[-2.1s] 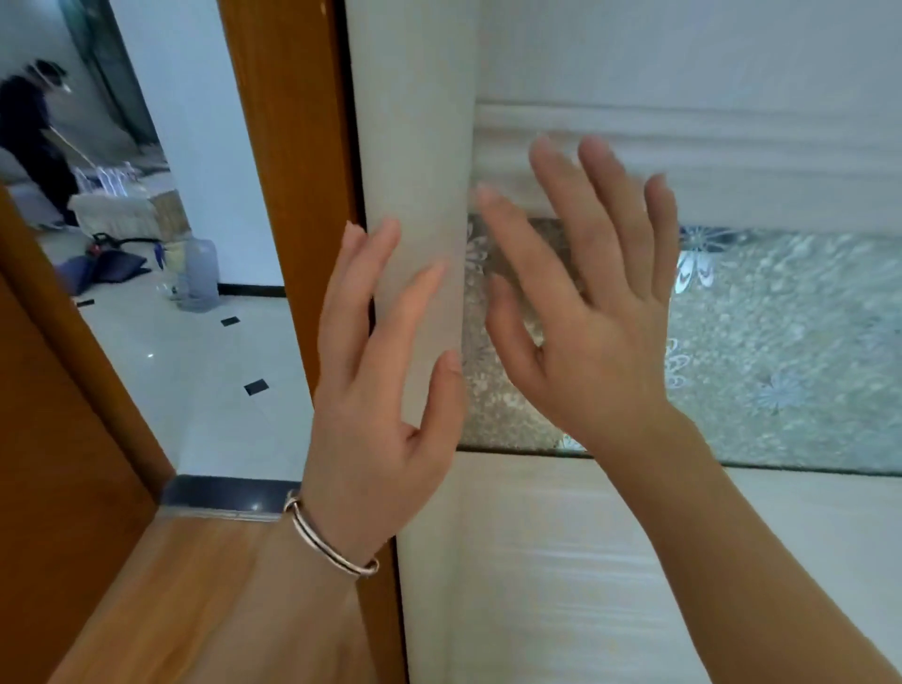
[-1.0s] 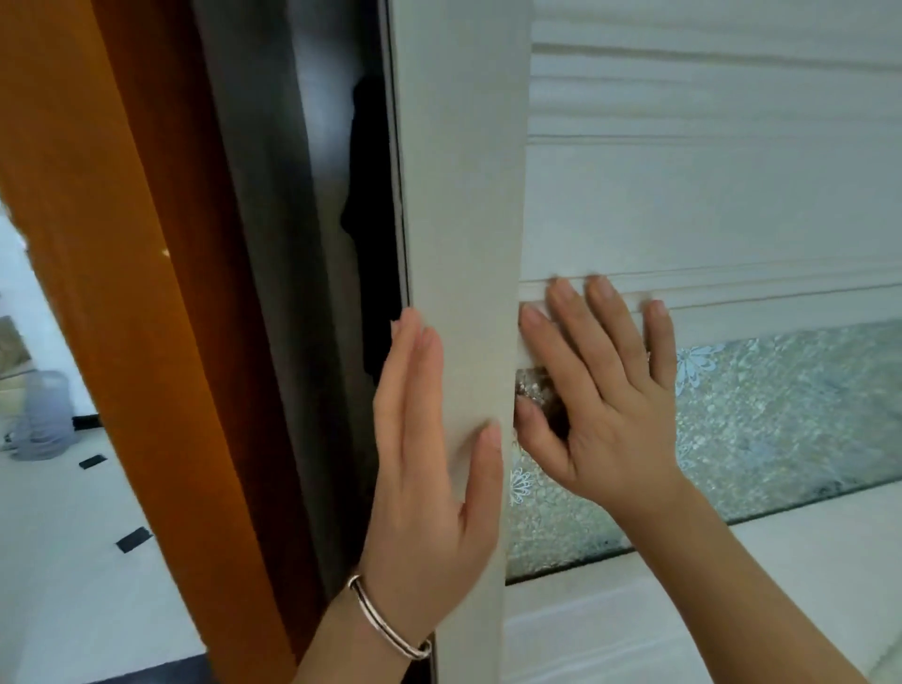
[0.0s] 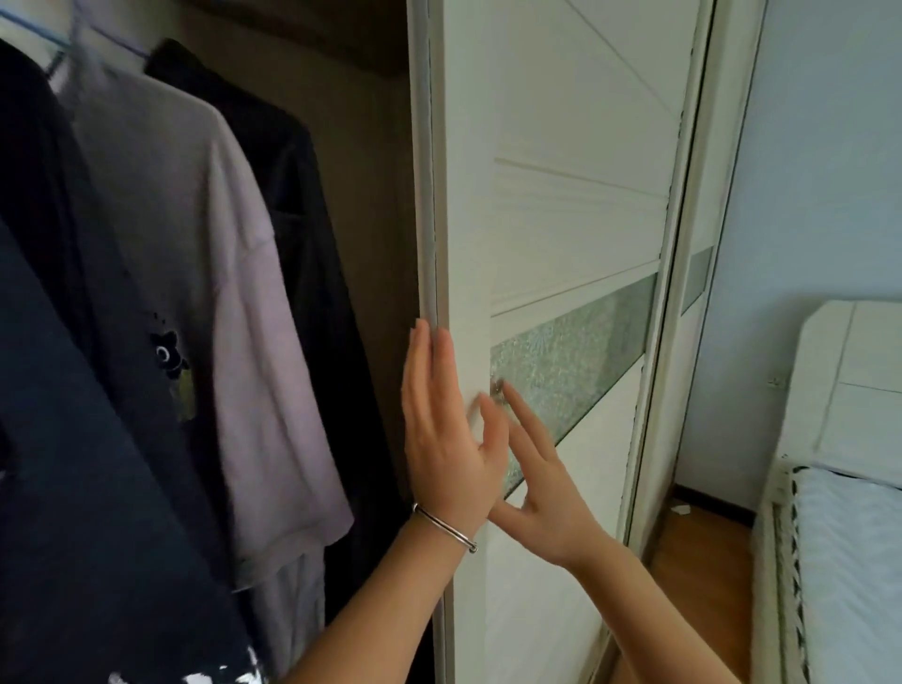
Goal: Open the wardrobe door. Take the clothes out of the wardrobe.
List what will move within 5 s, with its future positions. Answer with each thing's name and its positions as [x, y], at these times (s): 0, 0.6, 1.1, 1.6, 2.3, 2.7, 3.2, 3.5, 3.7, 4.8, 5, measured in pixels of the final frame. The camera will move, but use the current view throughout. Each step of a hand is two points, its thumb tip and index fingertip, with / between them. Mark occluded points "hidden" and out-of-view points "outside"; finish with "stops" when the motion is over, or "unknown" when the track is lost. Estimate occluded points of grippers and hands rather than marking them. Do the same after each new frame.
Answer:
white sliding wardrobe door: [571, 324] [627, 282] [629, 287] [608, 233] stops
gray T-shirt on blue hanger: [225, 353] [225, 353] [225, 353] [225, 353] [184, 303] [99, 285] outside outside hidden hidden hidden
black pants on purple hanger: [317, 324] [317, 324] [317, 324] [317, 324] [286, 265] [213, 241] [125, 229] [64, 335] outside hidden hidden
left hand: [480, 386]/[442, 323] [579, 334]/[569, 285] [577, 343]/[575, 297] [427, 290]/[440, 274] [139, 59]/[112, 86] [22, 39]/[52, 44] outside outside outside unknown
right hand: [459, 484]/[477, 389] [542, 416]/[572, 345] [549, 407]/[575, 342] [441, 313]/[428, 299] [192, 64]/[179, 55] [116, 47]/[111, 48] outside outside outside unknown

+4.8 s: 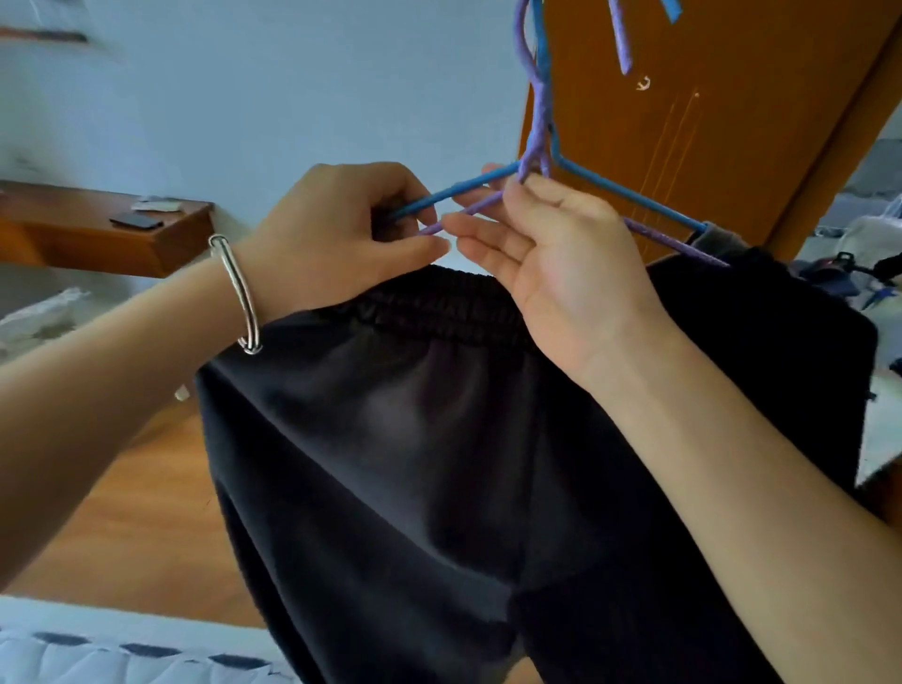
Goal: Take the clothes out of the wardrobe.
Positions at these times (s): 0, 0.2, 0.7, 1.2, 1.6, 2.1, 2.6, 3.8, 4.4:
gray T-shirt on blue hanger: [719, 243] [460, 551] [433, 356] [307, 317] [150, 310] outside outside outside outside
black pants on purple hanger: [521, 479] [466, 409] [415, 278] [281, 256] [107, 247] outside outside outside outside
left hand: [456, 238]/[433, 228] [406, 194]/[397, 189] [363, 149]/[346, 143] [204, 162]/[192, 162] outside outside outside unknown
right hand: [501, 178]/[480, 180] [451, 163]/[433, 159] [388, 136]/[378, 141] [243, 147]/[250, 134] [39, 145]/[75, 152] outside outside unknown

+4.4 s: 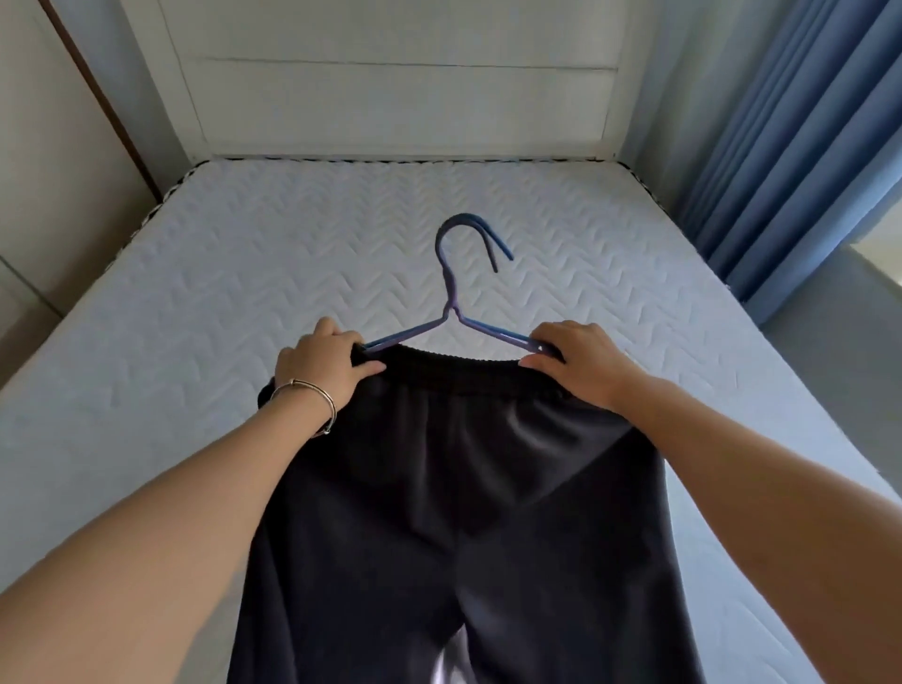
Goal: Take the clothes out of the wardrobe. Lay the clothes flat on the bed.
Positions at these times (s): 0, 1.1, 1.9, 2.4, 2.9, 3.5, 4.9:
gray T-shirt on blue hanger: [454, 656] outside stops
black pants on purple hanger: [458, 536] [462, 573] [462, 573] [462, 573] [435, 614] [384, 683] outside
left hand: [382, 356]/[358, 343] outside outside outside outside outside outside
right hand: [522, 354]/[530, 352] outside outside outside outside outside outside

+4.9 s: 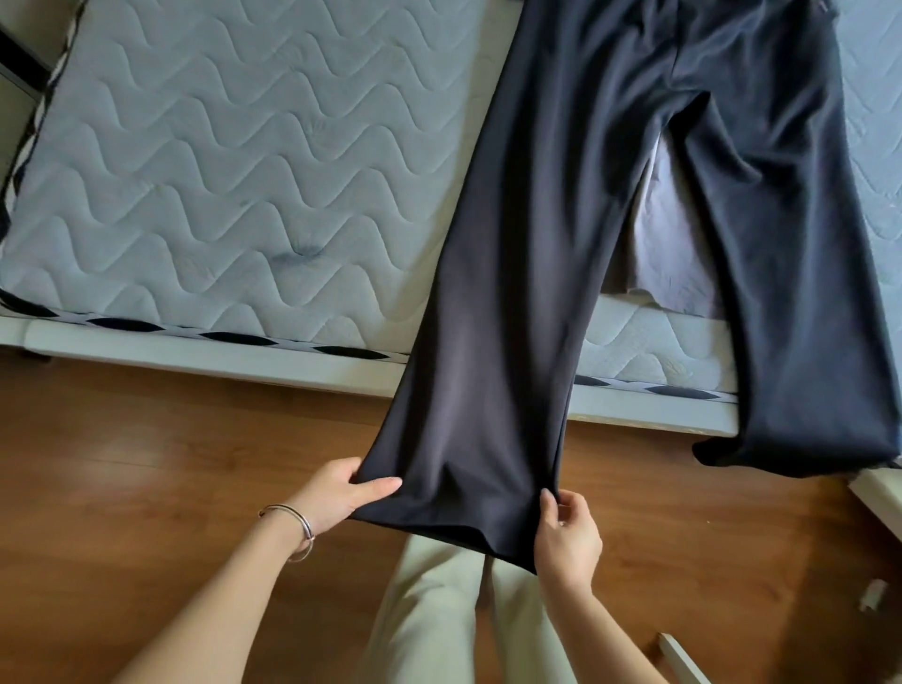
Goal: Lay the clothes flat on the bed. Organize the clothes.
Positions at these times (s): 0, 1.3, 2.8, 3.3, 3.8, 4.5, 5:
black pants on purple hanger: [662, 99] [687, 94] hidden hidden hidden hidden hidden
left hand: [398, 479]/[398, 475] [393, 624]/[392, 598] unknown
right hand: [552, 491]/[545, 493] [594, 580]/[576, 560] unknown

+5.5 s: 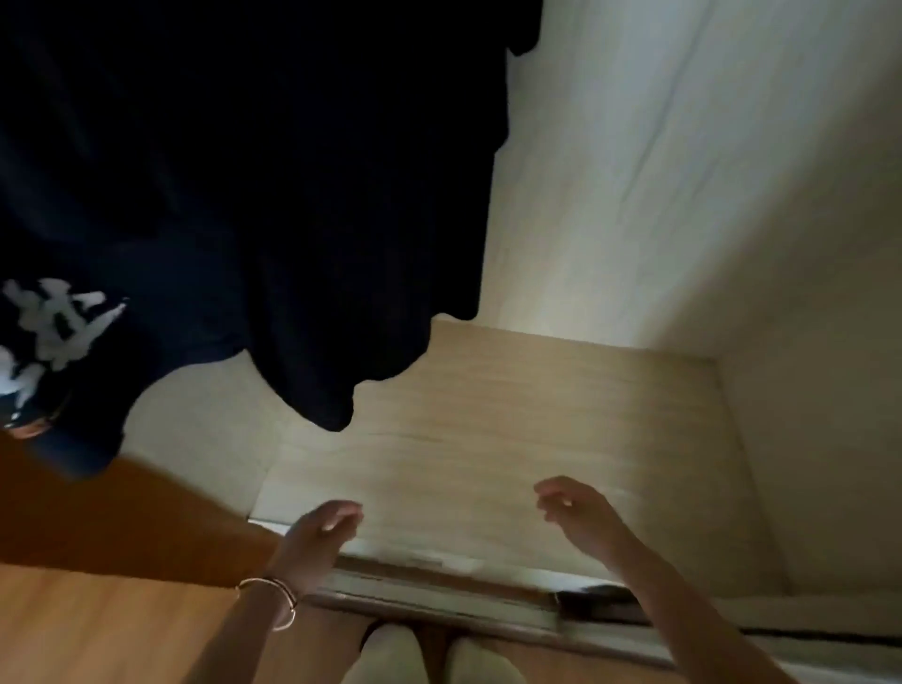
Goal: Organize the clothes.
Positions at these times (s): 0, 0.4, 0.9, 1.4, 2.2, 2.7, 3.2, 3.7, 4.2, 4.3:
black Li-Ning T-shirt on blue hanger: [352, 183] [352, 183] [352, 183] outside [180, 141] outside outside outside hidden hidden
navy printed pants on purple hanger: [99, 282] [99, 282] [99, 282] outside outside hidden hidden outside hidden hidden
left hand: [358, 517]/[371, 507] outside unknown
right hand: [537, 498]/[527, 489] [347, 43]/[315, 13] unknown

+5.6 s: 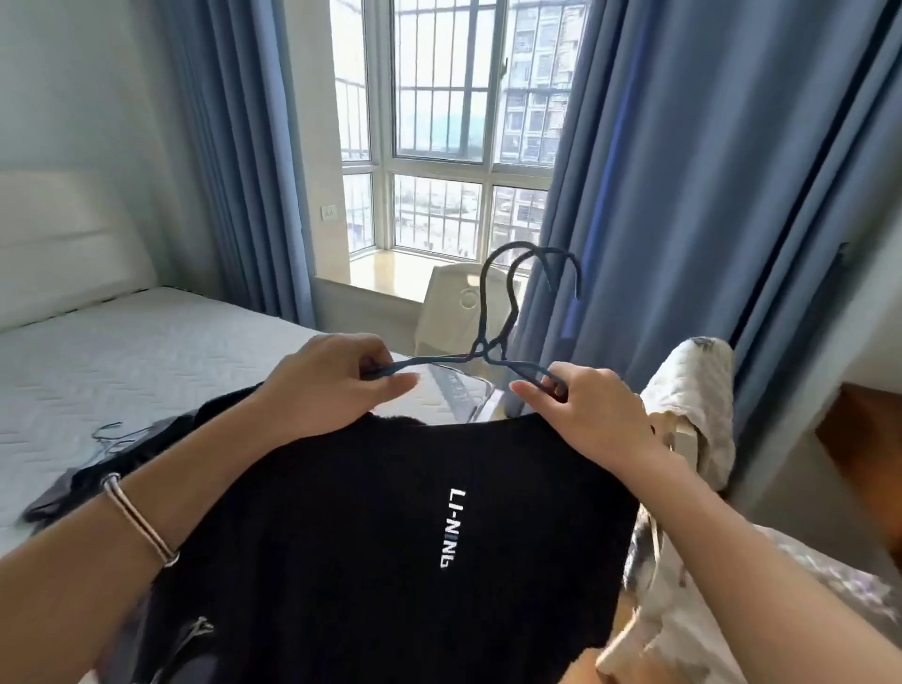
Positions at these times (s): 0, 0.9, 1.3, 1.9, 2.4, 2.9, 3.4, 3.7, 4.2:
black Li-Ning T-shirt on blue hanger: [409, 578] [495, 269] [460, 258] [415, 284] [361, 305] [346, 363] [340, 378] stops
navy printed pants on purple hanger: [176, 628] [362, 382] [348, 373] [433, 315] [402, 331] [319, 349] stops
left hand: [419, 367]/[393, 383] [447, 191]/[444, 192] [404, 198]/[399, 201] [353, 249]/[353, 252] [302, 275]/[297, 280] [326, 368]/[313, 371] [333, 377]/[296, 396] [288, 403]/[281, 410] [288, 391]/[293, 394]
right hand: [510, 378]/[547, 399] [492, 176]/[511, 187] [438, 187]/[457, 197] [384, 238]/[397, 238] [337, 264]/[338, 267] [358, 346]/[357, 350] [369, 380]/[352, 364] stops

